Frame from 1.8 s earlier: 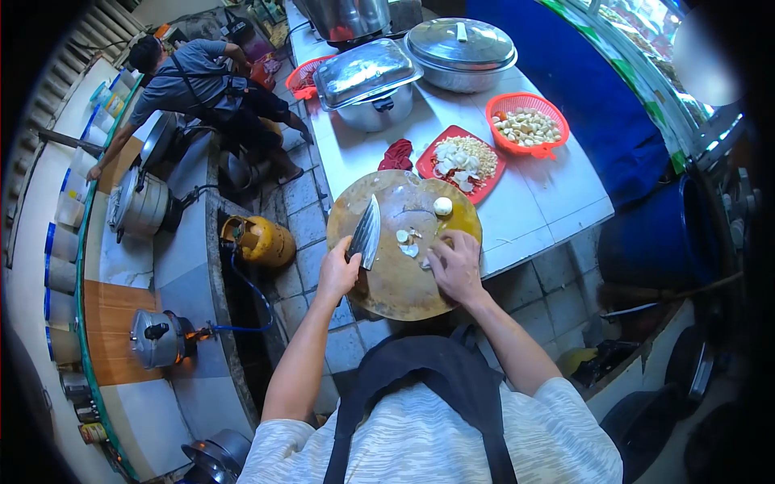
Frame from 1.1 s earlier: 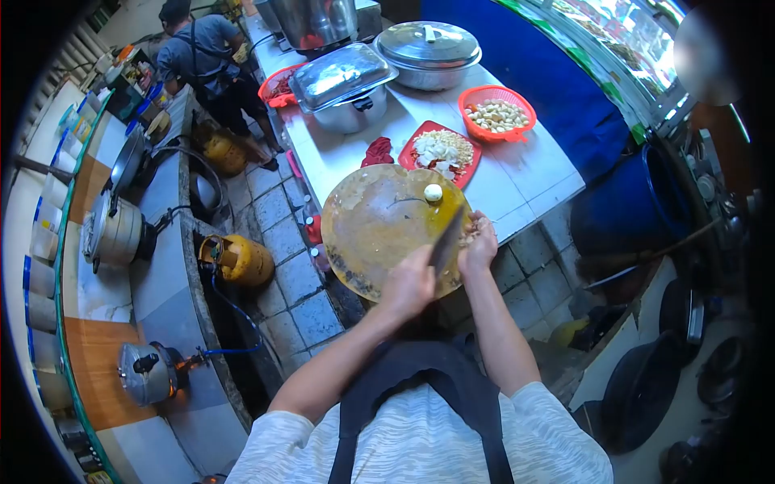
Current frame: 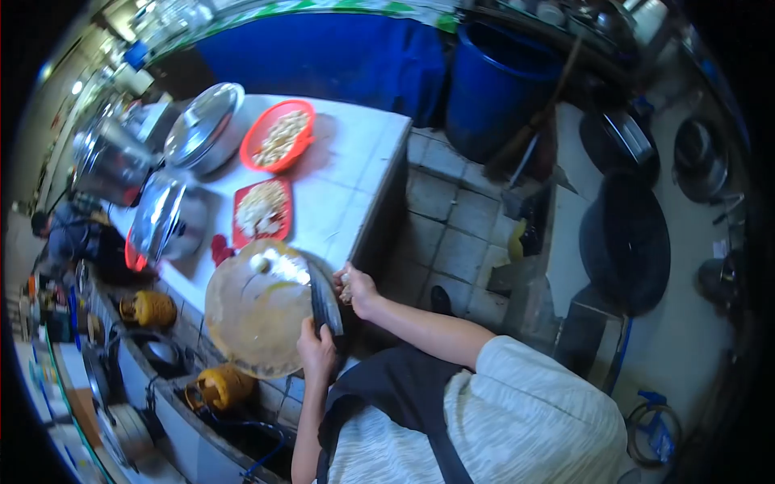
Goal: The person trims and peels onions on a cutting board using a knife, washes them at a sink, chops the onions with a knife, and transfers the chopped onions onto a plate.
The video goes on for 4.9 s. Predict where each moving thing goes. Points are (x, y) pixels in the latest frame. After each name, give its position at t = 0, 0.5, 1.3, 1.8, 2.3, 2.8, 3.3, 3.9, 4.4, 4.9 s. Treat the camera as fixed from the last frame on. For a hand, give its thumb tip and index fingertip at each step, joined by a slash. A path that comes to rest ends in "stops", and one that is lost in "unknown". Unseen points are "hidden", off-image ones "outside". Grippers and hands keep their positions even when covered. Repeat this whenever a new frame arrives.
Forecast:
kitchen knife: (323, 307) (415, 260) (279, 329) (289, 298) (391, 322) (464, 328) (459, 335) (465, 338) (479, 340) (619, 395)
peeled white onion: (259, 264) (259, 264) (259, 264) (324, 280) (521, 358) (619, 385) (618, 377) (619, 376) (629, 386) (588, 432)
onion peels and trimmings: (345, 288) (498, 230) hidden hidden hidden hidden hidden hidden hidden hidden
left hand: (322, 334)/(317, 328) (412, 275)/(404, 267) (290, 346)/(274, 340) (286, 316)/(280, 300) (379, 337)/(377, 326) (451, 346)/(448, 336) (448, 351)/(443, 344) (453, 353)/(449, 345) (467, 354)/(465, 346) (605, 391)/(611, 389)
right hand: (355, 266)/(345, 275) (514, 218)/(512, 214) (295, 251)/(284, 235) (320, 285)/(320, 277) (651, 396)/(652, 394) (628, 387)/(630, 381) (627, 378)/(627, 372) (630, 372)/(629, 370) (636, 386)/(635, 381) (594, 435)/(597, 429)

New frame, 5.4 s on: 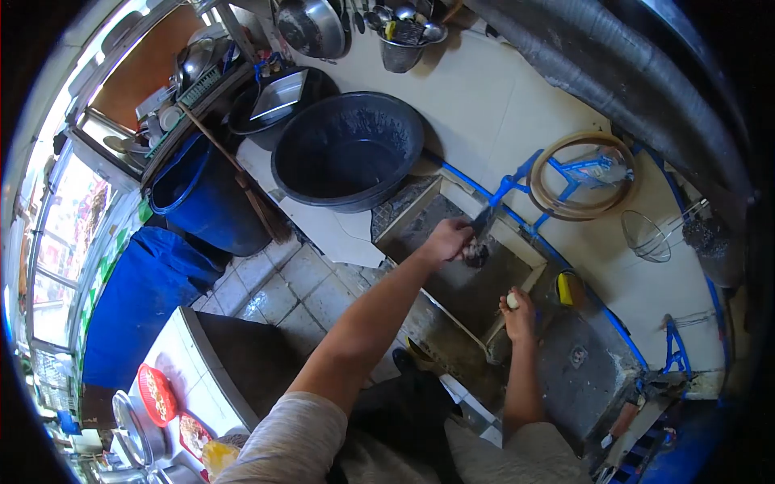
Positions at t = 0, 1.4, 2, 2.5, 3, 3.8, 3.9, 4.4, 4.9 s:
kitchen knife: (481, 224) (292, 395) (246, 461) outside outside outside outside outside outside
peeled white onion: (512, 300) (502, 219) (320, 380) (215, 450) (226, 482) stops
left hand: (468, 234)/(472, 230) (302, 414)/(298, 413) (265, 481)/(262, 477) outside outside outside outside outside outside
right hand: (516, 293)/(513, 288) (506, 206)/(503, 204) (426, 250)/(422, 240) (221, 451)/(210, 445) (230, 479)/(223, 480) stops

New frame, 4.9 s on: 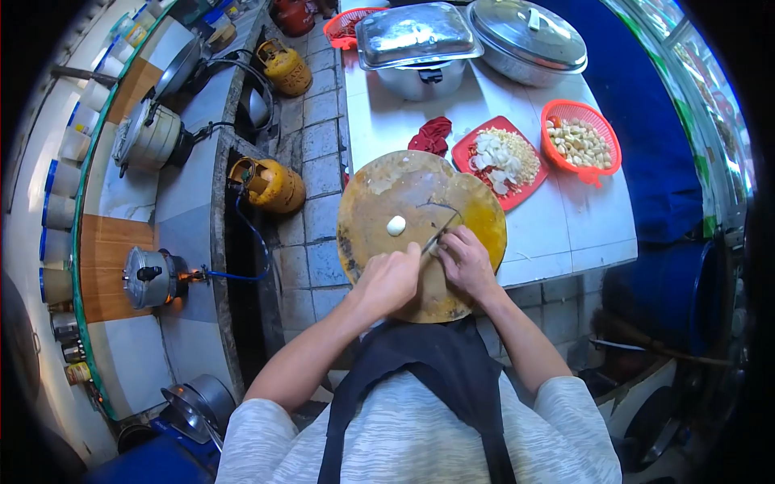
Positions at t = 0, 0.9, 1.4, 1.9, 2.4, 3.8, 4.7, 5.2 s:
kitchen knife: (434, 238) (441, 231) (437, 238) (448, 232) (378, 219) (453, 253) (458, 245) (464, 241)
peeled white onion: (435, 246) (436, 241) (430, 242) (436, 236) (394, 227) (435, 240) stops
left hand: (414, 262)/(408, 257) (420, 262)/(414, 254) (421, 261)/(416, 254) (426, 260)/(420, 255) (377, 255)/(368, 250) (435, 275)/(432, 269) (444, 268)/(440, 261) (445, 270)/(442, 265)
right hand: (442, 250)/(441, 243) (445, 252)/(443, 246) (446, 253)/(443, 246) (449, 256)/(446, 248) (406, 232)/(405, 221) (466, 262)/(465, 256) stops

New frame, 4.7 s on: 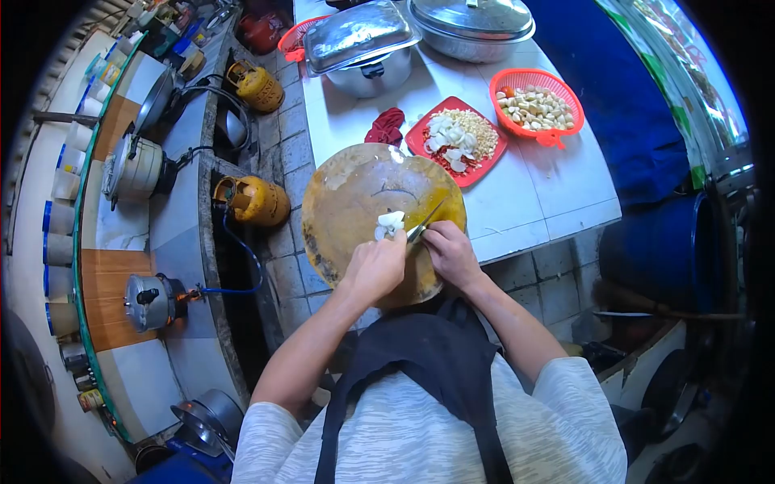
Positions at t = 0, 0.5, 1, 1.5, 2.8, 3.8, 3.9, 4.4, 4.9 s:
kitchen knife: (420, 227) (426, 222) (394, 232) (366, 245) (335, 216) (337, 230) stops
peeled white onion: (394, 225) (392, 225) (391, 220) (390, 223) (452, 133) hidden hidden hidden hidden
red square plate of chopped vegetables: (457, 140) (457, 140) (457, 140) (457, 140) (457, 140) (460, 143) (460, 142) (445, 131) (440, 123)
left hand: (401, 249)/(396, 243) (403, 251)/(400, 247) (369, 260)/(370, 246) (359, 277)/(358, 263) (340, 257)/(333, 236) (296, 313)/(281, 301) (297, 322)/(284, 309) (304, 345)/(299, 335) (331, 355)/(327, 350)
right hand: (426, 241)/(424, 235) (428, 242)/(425, 236) (406, 253)/(401, 221) (380, 238)/(383, 201) (497, 150)/(501, 147) (492, 168)/(494, 166) (486, 169)/(489, 166) (475, 161)/(480, 153) (467, 152)/(468, 148)

